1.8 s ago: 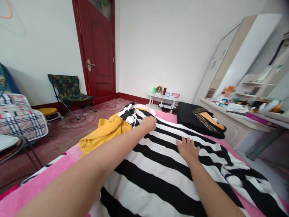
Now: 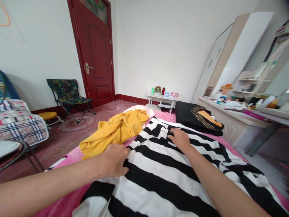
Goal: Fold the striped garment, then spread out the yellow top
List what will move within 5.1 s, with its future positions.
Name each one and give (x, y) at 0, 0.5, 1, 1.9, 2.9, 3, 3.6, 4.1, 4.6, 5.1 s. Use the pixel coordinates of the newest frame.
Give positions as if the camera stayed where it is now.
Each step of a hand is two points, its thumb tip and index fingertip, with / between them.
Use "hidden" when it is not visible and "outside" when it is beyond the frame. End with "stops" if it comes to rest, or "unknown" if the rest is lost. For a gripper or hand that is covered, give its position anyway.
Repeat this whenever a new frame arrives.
black and white striped garment: (166, 165) (165, 168) (165, 167) (177, 163) (174, 151) (174, 151) (174, 150) (178, 164) (176, 168) (179, 166)
left hand: (129, 168)/(125, 158) (115, 170)/(125, 160) (136, 155)/(140, 146) (162, 134)/(162, 129) (163, 131)/(162, 125) (161, 130)/(161, 125) (162, 134)/(162, 129) stops
right hand: (170, 134)/(170, 132) (178, 132)/(179, 124) (171, 130)/(169, 127) (184, 134)/(189, 129) (164, 120)/(166, 121) (164, 118)/(165, 119) (165, 123)/(163, 121) (164, 139)/(162, 133) (171, 188)/(148, 181) outside

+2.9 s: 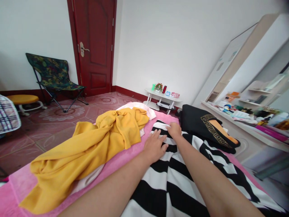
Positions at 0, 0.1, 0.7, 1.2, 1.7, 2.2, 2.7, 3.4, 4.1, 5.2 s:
black and white striped garment: (178, 172) (179, 172) (179, 170) (186, 197) outside outside (192, 203) (193, 200) (203, 214) outside
left hand: (168, 144)/(167, 135) (166, 142)/(165, 134) (166, 148)/(166, 139) stops
right hand: (167, 126)/(169, 127) (167, 124)/(168, 125) (168, 129)/(165, 127) (168, 156)/(165, 145) outside unknown

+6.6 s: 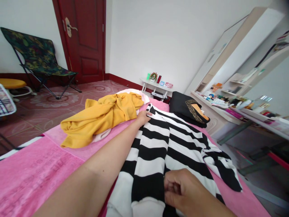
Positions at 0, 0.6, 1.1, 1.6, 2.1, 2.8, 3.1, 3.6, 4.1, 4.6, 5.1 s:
black and white striped garment: (169, 156) (169, 154) (170, 155) (170, 152) (172, 144) (170, 149) (170, 149) (174, 149) (169, 152) (169, 154) (170, 155)
left hand: (150, 120)/(152, 115) (149, 120)/(152, 116) (150, 120)/(152, 116) (150, 119)/(152, 116) (156, 108)/(158, 103) (158, 122)/(158, 117) (152, 135)/(154, 127) (166, 130)/(164, 123) (165, 133)/(164, 124) (165, 133)/(164, 124) (170, 142)/(176, 143)
right hand: (169, 193)/(168, 195) (142, 162)/(138, 160) (183, 201)/(172, 192) (144, 200)/(145, 211) (144, 162)/(138, 144) (155, 165)/(146, 157) (154, 196)/(145, 187) (164, 190)/(156, 189) (214, 141)/(209, 134) (224, 166)/(228, 167) (187, 120)/(179, 114)

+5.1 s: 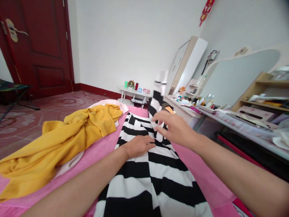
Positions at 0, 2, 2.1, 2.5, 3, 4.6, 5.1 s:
black and white striped garment: (150, 162) (140, 152) (138, 151) (134, 148) (136, 148) (133, 158) (135, 158)
right hand: (158, 126)/(151, 122) (153, 138)/(152, 132) (148, 135)/(149, 126) (143, 136)/(144, 128) (145, 125)/(148, 119) (148, 137)/(149, 133) (148, 137)/(149, 133)

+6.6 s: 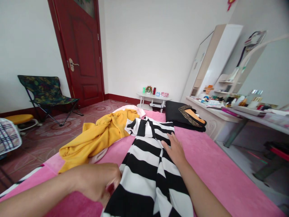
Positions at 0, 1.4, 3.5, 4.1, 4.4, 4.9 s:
black and white striped garment: (149, 162) (150, 160) (154, 157) (155, 149) (155, 149) (155, 165)
left hand: outside/(121, 212) (150, 141)/(151, 135) outside (170, 151)/(167, 138) (169, 149)/(164, 136) (167, 152)/(164, 140)
right hand: (163, 141)/(167, 134) (174, 135)/(169, 135) (173, 139)/(171, 136) (169, 125)/(168, 123) (169, 125)/(168, 125) (170, 137)/(170, 132)

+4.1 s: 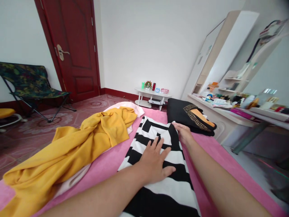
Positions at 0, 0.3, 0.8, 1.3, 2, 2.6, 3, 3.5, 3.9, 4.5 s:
black and white striped garment: (156, 160) (155, 158) (155, 182) (153, 209) (168, 166) (157, 144) (157, 141) (159, 143) (188, 124) (171, 171)
left hand: (177, 170)/(172, 148) (177, 167)/(167, 144) (173, 171)/(169, 150) outside (133, 146)/(137, 145) (143, 127)/(139, 128) (145, 122)/(143, 121) (151, 118)/(148, 116) (151, 114)/(149, 99) (170, 146)/(174, 133)
right hand: (173, 127)/(171, 125) (172, 128)/(170, 127) (174, 144)/(174, 137) outside unknown

